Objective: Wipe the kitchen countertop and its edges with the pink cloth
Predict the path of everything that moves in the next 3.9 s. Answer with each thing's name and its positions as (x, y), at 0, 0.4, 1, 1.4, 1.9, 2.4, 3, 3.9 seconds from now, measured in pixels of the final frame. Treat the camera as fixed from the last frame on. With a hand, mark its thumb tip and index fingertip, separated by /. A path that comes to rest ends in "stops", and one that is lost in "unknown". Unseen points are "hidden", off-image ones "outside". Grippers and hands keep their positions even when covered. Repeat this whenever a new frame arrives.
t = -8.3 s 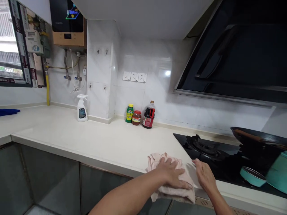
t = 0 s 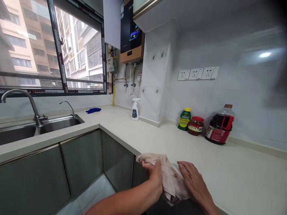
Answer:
pink cloth: (166, 176) (172, 178) (187, 186) (173, 161) (167, 160) (216, 196) (142, 148) (212, 205)
left hand: (161, 164)/(156, 153) (178, 170)/(165, 156) (179, 177)/(170, 167) (170, 145)/(166, 139) (177, 158)/(176, 152) outside/(226, 194) (134, 154)/(140, 144) outside/(220, 198)
right hand: (183, 170)/(176, 165) (176, 169)/(179, 161) (189, 160)/(187, 162) (181, 141)/(178, 136) (175, 166)/(173, 158) outside/(247, 205) outside/(241, 203) (251, 203)/(245, 197)

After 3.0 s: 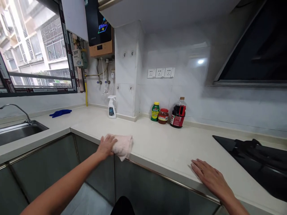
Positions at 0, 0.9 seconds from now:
pink cloth: (120, 146) (175, 176)
left hand: (112, 154)/(118, 143) (182, 189)/(180, 169)
right hand: (200, 176)/(191, 167) (195, 166)/(193, 163)

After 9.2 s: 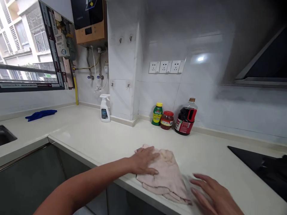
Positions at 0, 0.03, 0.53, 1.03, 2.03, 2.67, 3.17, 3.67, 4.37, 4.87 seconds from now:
pink cloth: (161, 173) (162, 173) (116, 166) (157, 187) (225, 160) (151, 132) (137, 138) (98, 150) (150, 183) outside
left hand: (158, 174)/(159, 155) (152, 170)/(153, 152) (107, 145)/(112, 142) (108, 149)/(111, 147) (117, 156)/(119, 147) (117, 156)/(120, 151) (115, 153)/(117, 148) (107, 150)/(109, 145) (148, 175)/(147, 166) outside

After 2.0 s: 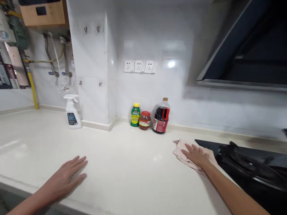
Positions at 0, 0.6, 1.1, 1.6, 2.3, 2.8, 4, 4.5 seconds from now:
pink cloth: (194, 155) (129, 136) (113, 146) (53, 175) (122, 207) outside (161, 185) (150, 198)
left hand: (83, 176)/(87, 162) (81, 177)/(87, 169) (77, 175)/(82, 166) (65, 173)/(70, 164) (119, 198)/(119, 184) outside (93, 172)/(94, 171) (93, 173)/(94, 166)
right hand: (179, 148)/(183, 144) (122, 134)/(125, 129) (105, 146)/(106, 140) (40, 192)/(40, 174) outside/(100, 195) outside (167, 173)/(168, 162) (135, 195)/(137, 176)

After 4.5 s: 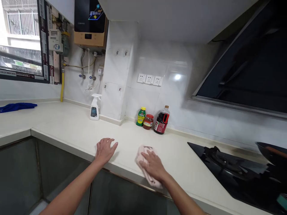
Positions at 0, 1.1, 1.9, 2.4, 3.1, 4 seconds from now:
pink cloth: (149, 165) (168, 159) (135, 134) (174, 145) (208, 175) (149, 165)
left hand: (116, 143)/(114, 141) (116, 143)/(115, 141) (117, 147)/(117, 145) (114, 148)/(113, 146) (115, 144)/(114, 144) (140, 151)/(138, 148)
right hand: (140, 162)/(142, 154) (160, 155)/(159, 149) (131, 133)/(132, 129) (170, 142)/(171, 138) (202, 172)/(200, 163) (141, 170)/(139, 156)

